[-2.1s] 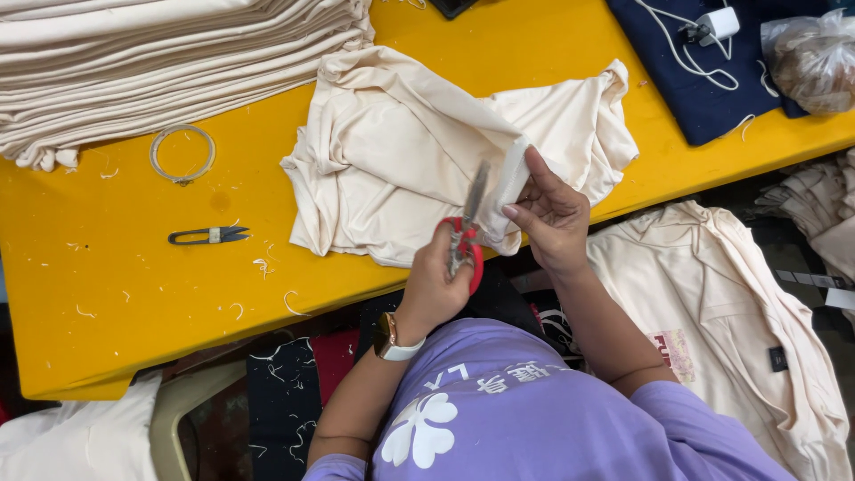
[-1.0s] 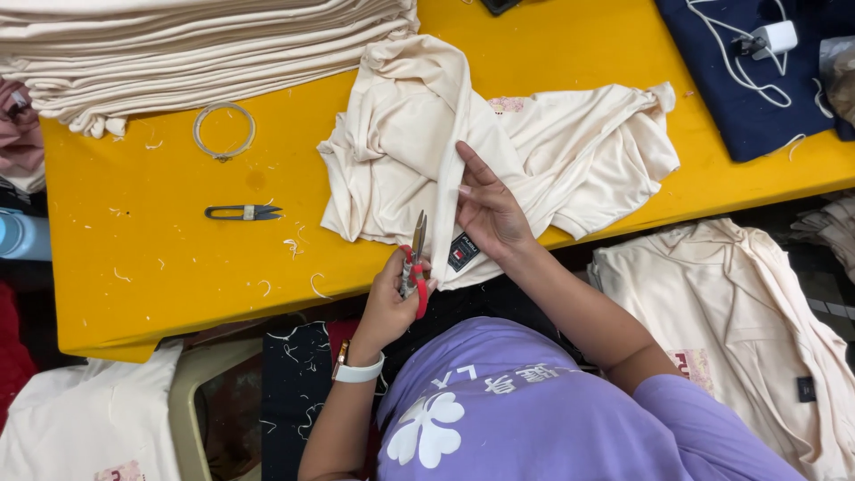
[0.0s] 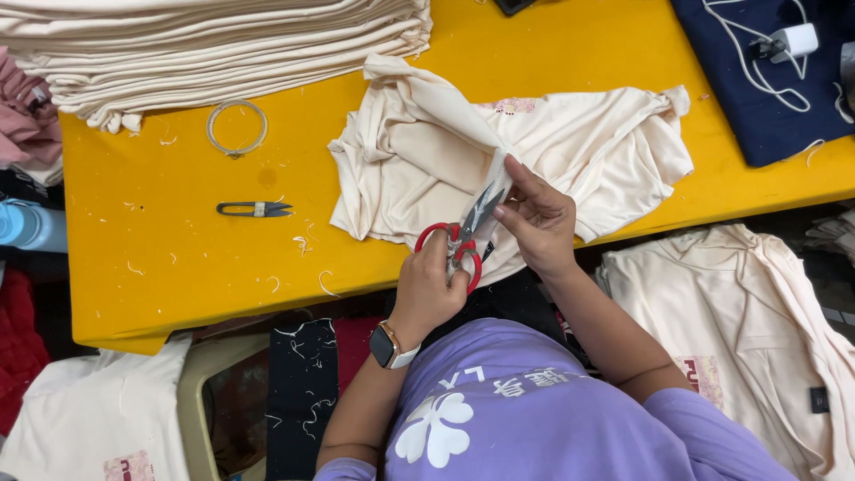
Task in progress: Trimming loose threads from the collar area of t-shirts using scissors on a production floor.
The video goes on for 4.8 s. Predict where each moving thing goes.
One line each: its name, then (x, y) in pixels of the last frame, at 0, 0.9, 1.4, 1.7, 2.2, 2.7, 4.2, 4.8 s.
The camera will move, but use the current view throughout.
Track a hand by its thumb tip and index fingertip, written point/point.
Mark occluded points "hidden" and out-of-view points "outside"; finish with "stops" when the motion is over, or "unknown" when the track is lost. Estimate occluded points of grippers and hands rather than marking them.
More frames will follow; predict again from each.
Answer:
red-handled scissors: (464, 240) (474, 237) (482, 235) stops
left hand: (462, 270)/(457, 240) (468, 274)/(468, 249) (477, 272)/(477, 244) stops
right hand: (491, 211)/(513, 161) (513, 206)/(528, 170) (514, 207)/(534, 164) (509, 209)/(530, 158) (515, 202)/(532, 160) (520, 199)/(532, 164) (506, 202)/(519, 156) (510, 203)/(525, 157)

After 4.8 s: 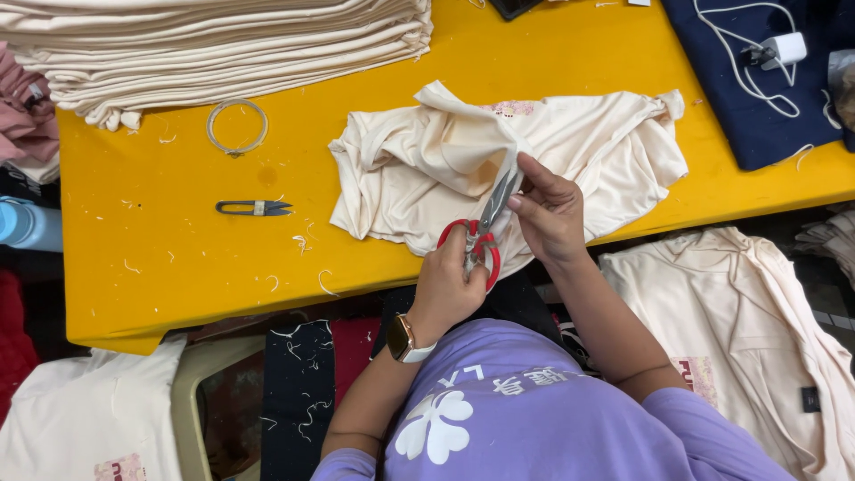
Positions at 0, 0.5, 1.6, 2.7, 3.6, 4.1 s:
red-handled scissors: (482, 230) (490, 225) (417, 259) (461, 235) (513, 224) (519, 219)
left hand: (479, 268)/(478, 238) (484, 266)/(483, 230) (446, 285)/(428, 257) (468, 268)/(465, 238) (495, 258)/(500, 241) (506, 252)/(509, 235)
right hand: (509, 204)/(524, 158) (506, 212)/(525, 156) (477, 131)/(472, 93) (564, 178)/(606, 123) (551, 197)/(597, 144) (551, 197)/(590, 147)

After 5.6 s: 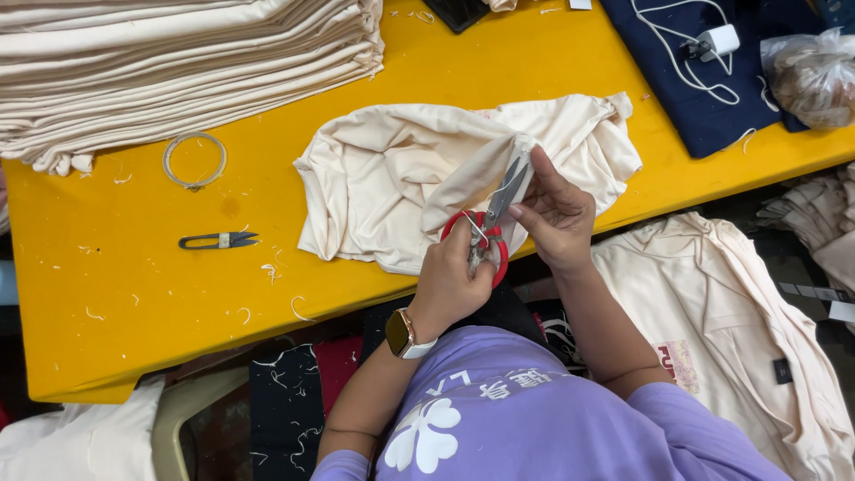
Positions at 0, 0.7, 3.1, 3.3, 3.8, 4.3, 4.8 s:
red-handled scissors: (490, 222) (488, 217) (411, 201) (448, 227) (452, 214) (427, 215) (465, 222)
cream t-shirt: (462, 176) (461, 177) (512, 82) (502, 106) (506, 120) (502, 124) (500, 128)
left hand: (485, 262)/(481, 243) (489, 253)/(485, 229) (452, 201)/(427, 182) (485, 235)/(473, 212) (491, 207)/(474, 196) (473, 208)/(451, 200) (478, 224)/(472, 210)
right hand: (511, 210)/(539, 151) (502, 216)/(528, 163) (484, 143)/(472, 140) (505, 199)/(517, 184) (505, 206)/(518, 163) (498, 220)/(508, 170) (498, 226)/(507, 178)

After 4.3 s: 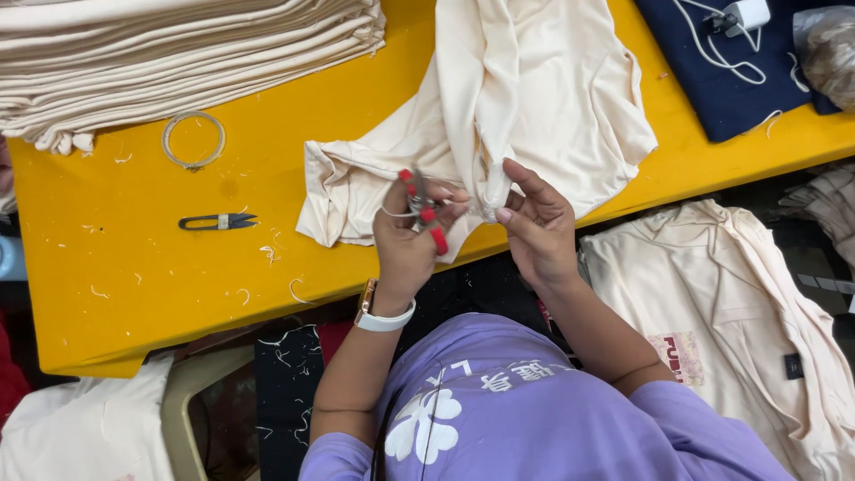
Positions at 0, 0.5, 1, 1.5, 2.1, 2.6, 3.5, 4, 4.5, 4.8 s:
red-handled scissors: (422, 210) (460, 219) (457, 217) (427, 245) (454, 242) (429, 203) (443, 175) (432, 174) (425, 169) (433, 173)
left hand: (469, 204)/(446, 195) (473, 221)/(466, 207) (473, 225)/(460, 210) (430, 265)/(426, 221) (451, 266)/(446, 244) (466, 215)/(444, 196) (471, 206)/(451, 179) (467, 207)/(444, 181) stops

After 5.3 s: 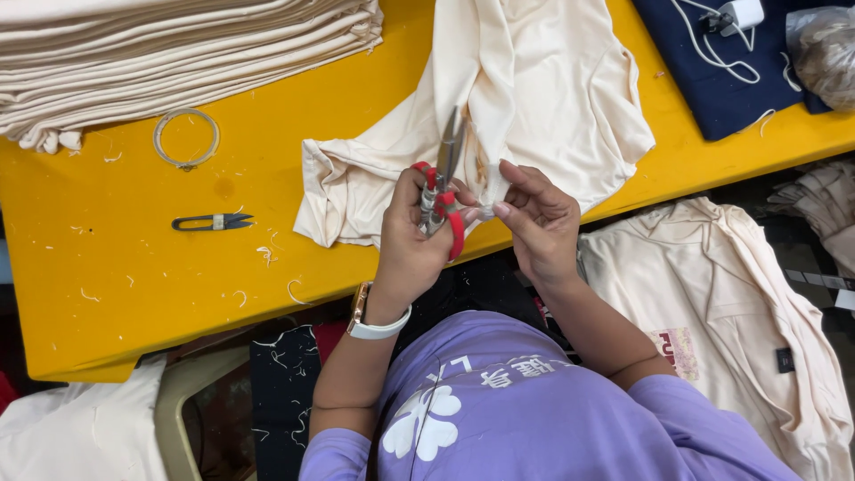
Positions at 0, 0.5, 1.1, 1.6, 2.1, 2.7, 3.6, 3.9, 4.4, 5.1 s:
red-handled scissors: (442, 194) (447, 189) (439, 202) (440, 204) (430, 241) (448, 245) (459, 240) (456, 240) (458, 235) (443, 169)
left hand: (479, 211)/(450, 189) (479, 205)/(448, 183) (477, 209)/(449, 196) (469, 211)/(446, 195) (436, 263)/(421, 234) (445, 277)/(441, 254) (450, 276)/(452, 245) (447, 275)/(449, 244) (448, 265)/(459, 241) (471, 198)/(455, 167)

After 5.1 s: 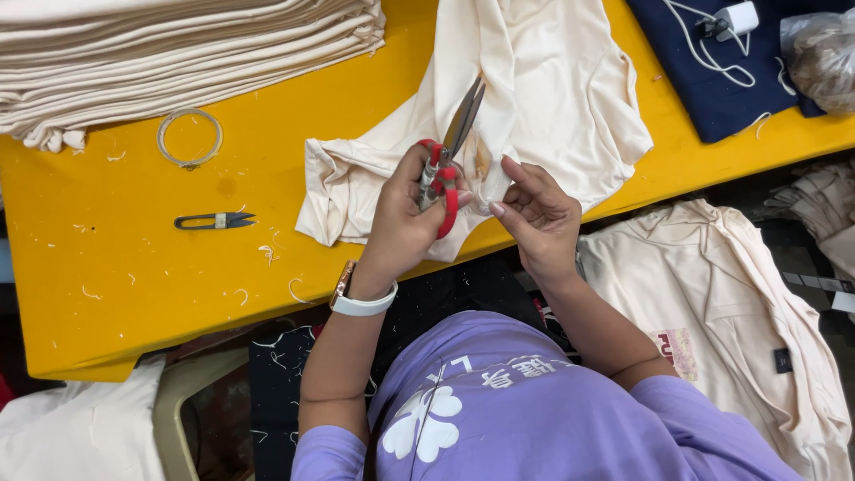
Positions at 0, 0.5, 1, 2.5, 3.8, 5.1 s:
red-handled scissors: (445, 167) (466, 175) (485, 214) (414, 238) (459, 210) (435, 243)
left hand: (472, 196)/(457, 166) (479, 201)/(465, 172) (475, 219)/(475, 204) (403, 252)/(397, 230) (451, 222)/(449, 201) (437, 273)/(429, 251)
right hand: (494, 207)/(513, 161) (492, 210)/(510, 162) (487, 213)/(505, 163) (484, 205)/(502, 159) (471, 212)/(485, 165) (473, 211)/(492, 155)

